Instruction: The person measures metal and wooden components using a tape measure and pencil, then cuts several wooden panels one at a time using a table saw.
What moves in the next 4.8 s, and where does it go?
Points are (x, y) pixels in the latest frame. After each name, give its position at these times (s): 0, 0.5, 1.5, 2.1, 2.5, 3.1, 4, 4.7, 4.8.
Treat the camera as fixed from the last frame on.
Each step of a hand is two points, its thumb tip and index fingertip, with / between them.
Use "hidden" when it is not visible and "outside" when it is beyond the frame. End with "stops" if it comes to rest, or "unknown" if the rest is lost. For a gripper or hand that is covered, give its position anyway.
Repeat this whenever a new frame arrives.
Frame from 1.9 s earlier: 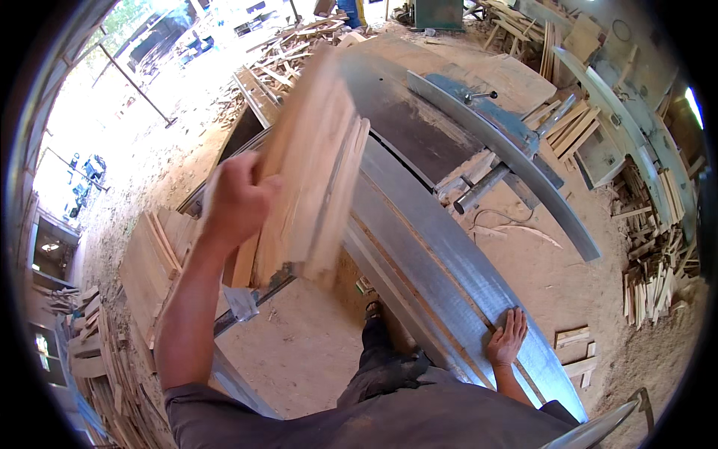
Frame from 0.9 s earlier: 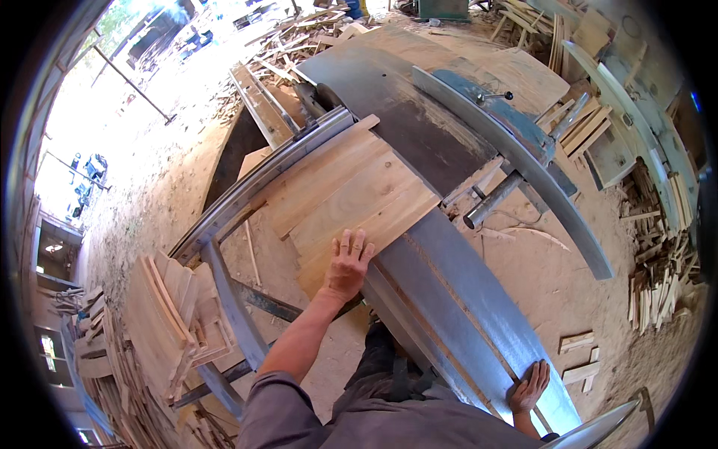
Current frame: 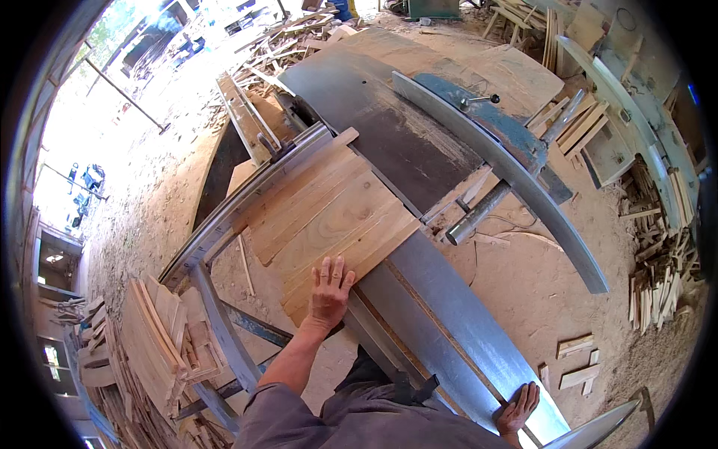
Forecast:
glued wooden panel: (328, 219) (326, 218) (303, 195) (290, 175) (283, 179) (277, 264) (343, 248) (325, 227) (327, 227)
metal sliding saw table with crosscut fence: (404, 281) (403, 279) (376, 255) (366, 235) (364, 234) (397, 285) (394, 302) (375, 287) (376, 287)
left hand: (345, 286)/(350, 273) (343, 285)/(349, 272) (317, 251)/(323, 237) (300, 225)/(307, 210) (294, 225)/(303, 204) (207, 264)/(215, 227) (287, 298)/(267, 288) (315, 328)/(315, 332) (315, 327)/(315, 332)
right hand: (515, 403)/(527, 386) (515, 401)/(527, 384) (497, 379)/(509, 360) (483, 359)/(494, 338) (483, 355)/(493, 336) (498, 373)/(507, 354) (399, 314)/(396, 291) (364, 257)/(359, 240) (364, 256)/(359, 240)

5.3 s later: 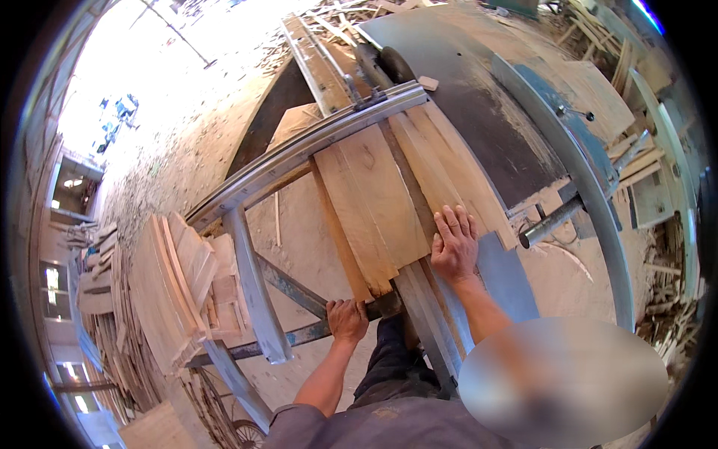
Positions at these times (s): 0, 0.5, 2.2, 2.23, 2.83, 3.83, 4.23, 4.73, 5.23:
glued wooden panel: (398, 193) (416, 188) (405, 174) (404, 173) (383, 147) (366, 112) (363, 106) (357, 98) (350, 86)
metal sliding saw table with crosscut fence: (454, 264) (454, 267) (444, 251) (443, 250) (424, 216) (402, 182) (400, 173) (395, 164) (389, 151)
left hand: (360, 301)/(358, 306) (352, 298)/(353, 299) (357, 280)/(354, 284) (356, 279)/(354, 283) (346, 254)/(342, 261) (326, 209)/(321, 220) (322, 200)/(317, 213) (318, 186)/(314, 196) (311, 171)/(307, 180)
right hand: (440, 237)/(440, 214) (432, 234)/(437, 214) (421, 219)/(430, 192) (420, 217)/(429, 191) (406, 189)/(415, 164) (378, 143)/(388, 122) (373, 134)/(382, 112) (366, 123)/(375, 104) (357, 109)/(366, 91)

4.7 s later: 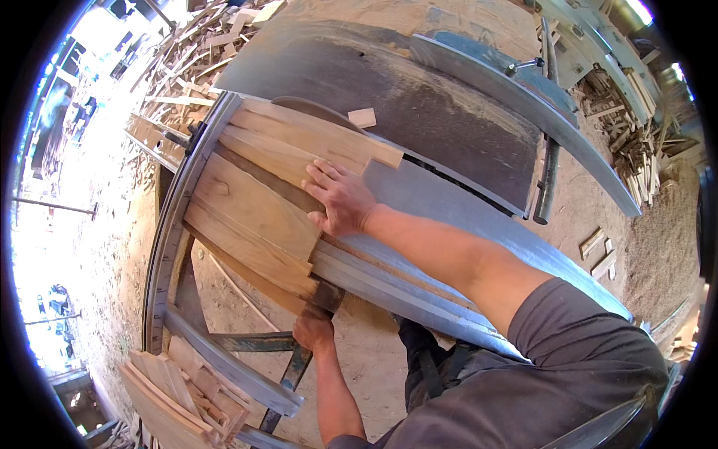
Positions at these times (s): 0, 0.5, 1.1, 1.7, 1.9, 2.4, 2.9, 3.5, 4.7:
glued wooden panel: (283, 191) (262, 180) (252, 183) (281, 202) (304, 212) (362, 242) (400, 242) (462, 196) (475, 160)
metal sliding saw table with crosscut fence: (370, 230) (353, 219) (346, 210) (377, 233) (399, 244) (453, 277) (491, 281) stops
left hand: (310, 304)/(311, 312) (288, 292)/(288, 300) (286, 285)/(289, 291) (324, 306)/(328, 310) (350, 318)/(349, 320) (403, 353)/(377, 349) (449, 357)/(418, 358) (505, 321)/(496, 308) (503, 262)/(482, 245)
right hand: (315, 215)/(308, 184) (290, 203)/(284, 172) (289, 194)/(282, 166) (334, 214)/(323, 185) (360, 228)/(350, 198) (425, 260)/(417, 230) (520, 235)/(519, 211) (562, 199)/(564, 183) (529, 170)/(522, 159)

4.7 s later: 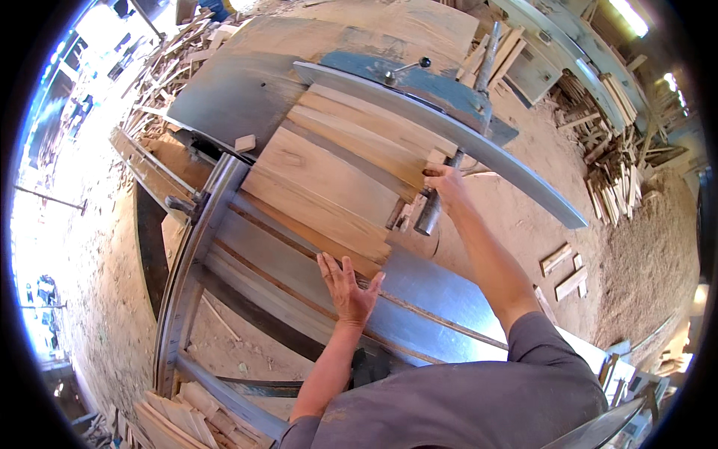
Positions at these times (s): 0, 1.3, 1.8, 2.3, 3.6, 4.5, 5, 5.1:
glued wooden panel: (350, 174) (297, 158) (279, 148) (266, 138) (241, 124) (240, 106) stops
metal sliding saw table with crosscut fence: (370, 286) (330, 274) (315, 258) (302, 243) (290, 225) (319, 228) stops
narrow wooden offcut board: hidden hidden hidden hidden (211, 159) (201, 165) (201, 165) (198, 171)
left hand: (379, 275)/(345, 256) (340, 246)/(307, 225) (319, 231)/(284, 210) (296, 219)/(262, 198) (260, 195)/(227, 179) (231, 212)/(205, 208) (234, 208)/(211, 198) (226, 217)/(206, 210)
right hand: (424, 181)/(421, 169) (392, 156)/(388, 147) (372, 140)/(367, 130) (353, 131)/(349, 121) (326, 112)/(320, 107) (427, 234)/(423, 217) (257, 216)/(264, 200) (247, 206)/(249, 198)

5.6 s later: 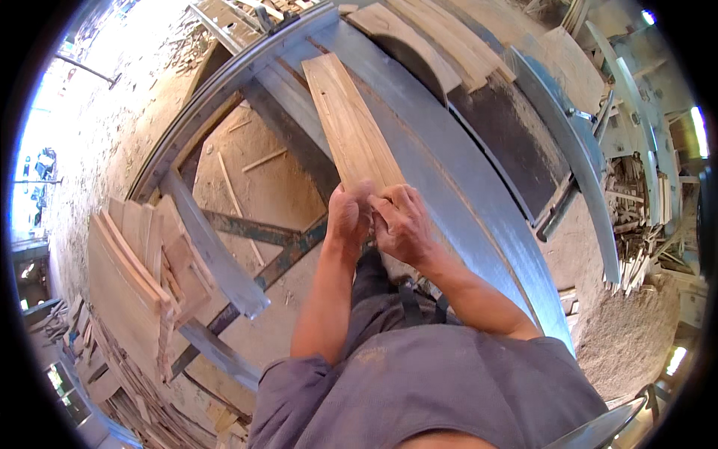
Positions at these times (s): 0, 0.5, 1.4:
narrow wooden offcut board: (352, 129) (383, 233) (519, 207)
left hand: (365, 178)/(370, 170) (388, 292)/(394, 271) (381, 235)/(365, 215)
right hand: (384, 210)/(375, 199) (408, 278)/(397, 274) (510, 258)/(515, 239)

